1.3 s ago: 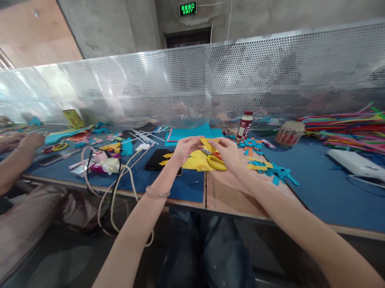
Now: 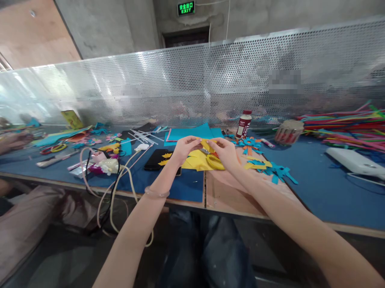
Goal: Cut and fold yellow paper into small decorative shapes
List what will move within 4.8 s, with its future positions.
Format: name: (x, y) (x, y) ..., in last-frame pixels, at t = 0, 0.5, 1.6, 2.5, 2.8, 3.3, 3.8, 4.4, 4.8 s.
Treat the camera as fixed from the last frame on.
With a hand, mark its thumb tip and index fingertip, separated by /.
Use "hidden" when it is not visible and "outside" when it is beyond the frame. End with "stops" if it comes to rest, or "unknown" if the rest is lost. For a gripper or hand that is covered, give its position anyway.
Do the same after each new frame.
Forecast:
left hand: (201, 141)/(201, 141) (201, 140)/(201, 141) (200, 139)/(200, 140) (199, 138)/(197, 141) (201, 140)/(200, 142) (200, 142)/(199, 145) (208, 154)/(202, 161) (202, 139)/(198, 149) (203, 141)/(201, 149)
right hand: (209, 142)/(208, 143) (210, 140)/(209, 143) (210, 141)/(209, 143) (211, 141)/(209, 143) (210, 142)/(208, 144) (210, 143)/(209, 146) (210, 150)/(210, 154) (202, 146)/(199, 149) (204, 147)/(202, 149)

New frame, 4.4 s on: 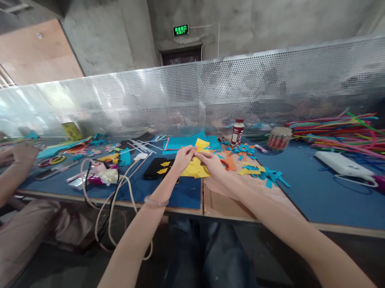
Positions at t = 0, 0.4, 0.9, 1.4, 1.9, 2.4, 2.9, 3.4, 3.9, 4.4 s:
left hand: (197, 148)/(195, 157) (199, 149)/(197, 157) (200, 150)/(200, 157) (202, 153)/(201, 156) (202, 155)/(200, 157) (203, 155)/(201, 158) (202, 153)/(199, 156) (200, 153)/(197, 156) (199, 151)/(198, 152) (198, 151)/(196, 153)
right hand: (197, 154)/(195, 157) (199, 155)/(198, 156) (203, 152)/(204, 155) (205, 151)/(208, 154) (204, 152)/(206, 154) (205, 150)/(208, 154) (205, 150)/(207, 154) (208, 147)/(214, 153) (207, 150)/(211, 155) (206, 151)/(205, 151)

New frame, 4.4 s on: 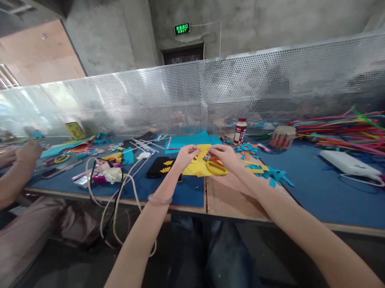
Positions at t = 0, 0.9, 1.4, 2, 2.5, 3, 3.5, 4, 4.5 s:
left hand: (202, 150)/(199, 152) (200, 151)/(201, 149) (199, 150)/(200, 149) (202, 150)/(202, 150) (203, 151)/(202, 150) (203, 149)/(199, 141) (203, 150)/(202, 147) (203, 150)/(202, 149) (199, 148)/(202, 150)

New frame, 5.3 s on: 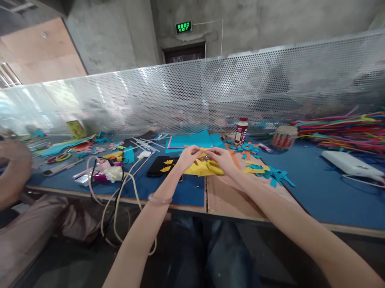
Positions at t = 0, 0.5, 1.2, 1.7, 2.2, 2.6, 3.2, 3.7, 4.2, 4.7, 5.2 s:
small folded yellow paper: (203, 150) (204, 150) (203, 151) (203, 152) (204, 151) (201, 149) (198, 147) (202, 158) (204, 153) (204, 145) (197, 132)
scissors with yellow and red handles: (213, 165) (213, 165) (213, 165) (213, 165) (213, 165) (213, 165) (215, 155) (206, 147) (206, 143) (222, 146) (218, 151)
left hand: (203, 151)/(202, 152) (205, 153)/(204, 152) (205, 153)/(203, 154) (203, 152)/(202, 151) (203, 153)/(200, 148) (199, 149)/(197, 146) (193, 147)/(192, 147) (205, 157)/(205, 156) (205, 156)/(205, 157) (202, 143)/(200, 142) (197, 135)/(196, 131)
right hand: (207, 152)/(205, 152) (207, 153)/(206, 153) (206, 153)/(205, 154) (204, 156)/(204, 149) (208, 154)/(206, 149) (212, 149)/(211, 149) (214, 157)/(220, 154) (207, 151)/(210, 149) (208, 157)/(210, 144) (219, 149)/(221, 147) (213, 152)/(216, 152)

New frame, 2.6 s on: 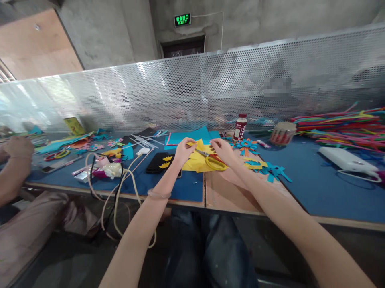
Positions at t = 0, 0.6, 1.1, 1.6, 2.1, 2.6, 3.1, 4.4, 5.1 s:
small folded yellow paper: (200, 146) (196, 144) (200, 154) (203, 149) (203, 142) (196, 128) (190, 126) (194, 127) (194, 127)
scissors with yellow and red handles: (211, 160) (213, 151) (204, 144) (204, 140) (220, 143) (216, 148) (213, 148) stops
left hand: (197, 146)/(195, 142) (192, 144)/(191, 143) (203, 153)/(203, 152) (203, 152)/(203, 153) (200, 139)/(199, 138) (195, 131)/(195, 128) (192, 128)/(188, 124) (196, 130)/(194, 125) (196, 130)/(194, 125)
right hand: (211, 145)/(209, 145) (212, 153)/(218, 150) (205, 148)/(209, 145) (207, 153)/(209, 141) (217, 145)/(219, 143) (211, 148)/(214, 148) (211, 153)/(210, 151) (207, 156)/(211, 155) (206, 155)/(211, 155)

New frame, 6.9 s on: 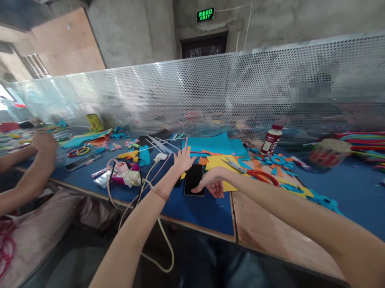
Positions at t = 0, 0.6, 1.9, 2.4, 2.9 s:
small folded yellow paper: (186, 151) (184, 143) (245, 159) (267, 163) (240, 131)
scissors with yellow and red handles: (250, 174) (250, 174) (252, 175) (257, 172) (264, 167)
left hand: (195, 157)/(189, 148) (189, 148)/(184, 141) (245, 162)/(241, 156) (267, 167)/(268, 159) (241, 135)/(238, 128)
right hand: (192, 192)/(212, 199) (191, 191)/(212, 199) (249, 174)/(256, 175) unknown

